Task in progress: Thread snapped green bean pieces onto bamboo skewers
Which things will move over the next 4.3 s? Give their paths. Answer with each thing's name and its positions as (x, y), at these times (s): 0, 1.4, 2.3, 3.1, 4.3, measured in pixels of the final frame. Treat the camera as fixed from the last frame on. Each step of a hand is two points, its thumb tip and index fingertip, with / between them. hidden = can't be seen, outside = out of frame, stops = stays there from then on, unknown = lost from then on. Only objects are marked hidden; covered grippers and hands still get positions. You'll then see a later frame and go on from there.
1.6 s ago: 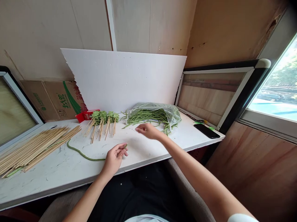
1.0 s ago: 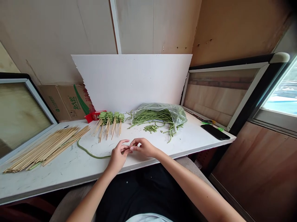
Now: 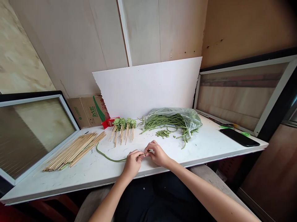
left hand: (143, 154)/(146, 155) (143, 150)/(144, 150) (142, 152)/(141, 147) (144, 154)/(145, 153) (142, 153)/(144, 156)
right hand: (149, 153)/(145, 154) (148, 144)/(149, 145) (145, 151)/(143, 148) (146, 152)/(145, 153) (144, 150)/(144, 153)

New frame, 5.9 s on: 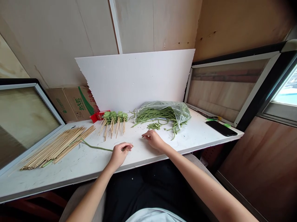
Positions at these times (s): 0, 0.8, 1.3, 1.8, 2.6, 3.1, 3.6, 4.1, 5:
long green bean: (103, 149) (101, 149) (105, 149) (105, 151) (106, 149) (107, 149) (105, 150) (107, 149) (110, 149)
left hand: (132, 145)/(133, 146) (129, 144)/(132, 142) (132, 145)/(132, 141) (133, 145)/(135, 145) (134, 145)/(135, 147) (135, 145)/(136, 147) (133, 145)/(133, 140) (134, 145)/(135, 144) (135, 146)/(137, 147)
right hand: (144, 137)/(142, 137) (148, 128)/(147, 127) (134, 143)/(134, 143) (135, 144)/(135, 144) (145, 133)/(146, 135) (145, 131)/(146, 137) (137, 144)/(133, 141) (137, 141)/(135, 142) (138, 144)/(136, 146)

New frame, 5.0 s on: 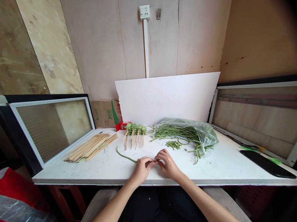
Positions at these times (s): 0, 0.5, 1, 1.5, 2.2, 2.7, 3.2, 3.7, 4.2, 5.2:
left hand: (154, 162)/(156, 163) (152, 166)/(155, 171) (154, 167)/(155, 172) (154, 161)/(155, 161) (153, 160)/(155, 162) (151, 159)/(153, 160) (153, 162)/(154, 157) (152, 162)/(154, 161) stops
right hand: (157, 160)/(155, 162) (161, 165)/(155, 168) (158, 164)/(154, 168) (155, 159)/(154, 161) (156, 157)/(157, 159) (165, 156)/(165, 158) (155, 159)/(153, 160) (154, 161)/(154, 161) (155, 161)/(154, 162) (165, 149)/(163, 151)

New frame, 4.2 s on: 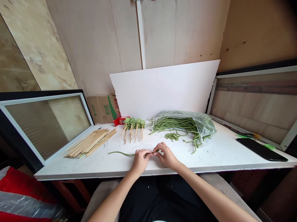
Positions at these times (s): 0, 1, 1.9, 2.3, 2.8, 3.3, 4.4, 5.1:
left hand: (152, 154)/(153, 154) (153, 154)/(154, 155) (151, 154)/(153, 148) (152, 153)/(154, 153) (150, 155)/(154, 159) (152, 154)/(155, 157) (150, 154)/(153, 148) (150, 155)/(154, 158)
right hand: (155, 152)/(154, 154) (164, 141)/(162, 143) (154, 153)/(153, 153) (154, 152)/(154, 153) (158, 155)/(154, 157) (155, 151)/(155, 152) (153, 154)/(151, 153) (158, 153)/(154, 156)

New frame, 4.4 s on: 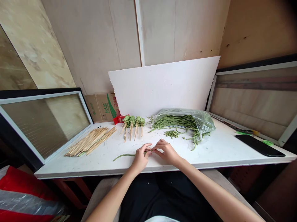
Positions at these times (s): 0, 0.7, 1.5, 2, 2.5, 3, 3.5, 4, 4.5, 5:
left hand: (150, 151)/(153, 145) (150, 153)/(154, 156) (154, 153)/(155, 156) (154, 151)/(155, 151) (151, 152)/(154, 156) (152, 149)/(154, 153) (151, 149)/(153, 150) (151, 150)/(151, 143) (151, 149)/(154, 149) (152, 152)/(155, 155)
right hand: (153, 151)/(151, 150) (158, 151)/(153, 153) (155, 150)/(154, 153) (156, 148)/(154, 150) (157, 150)/(153, 153) (156, 146)/(154, 147) (170, 140)/(168, 142) (154, 150)/(151, 148) (154, 149)/(153, 149) (155, 151)/(154, 152)

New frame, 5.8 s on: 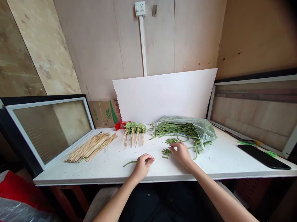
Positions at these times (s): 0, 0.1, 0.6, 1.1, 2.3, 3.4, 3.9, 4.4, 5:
left hand: (154, 158)/(155, 160) (154, 158)/(155, 160) (153, 159)/(154, 152) (153, 159)/(156, 159) (154, 163)/(157, 166) (152, 158)/(155, 161) (153, 158)/(155, 160) (151, 158)/(154, 157) (152, 161)/(154, 150)
right hand: (171, 146)/(169, 146) (171, 147)/(170, 149) (156, 162)/(154, 156) (156, 159)/(155, 159) (157, 161)/(156, 163) (154, 156)/(154, 157) (171, 147)/(171, 149) (169, 144)/(169, 151) (155, 160)/(154, 158)

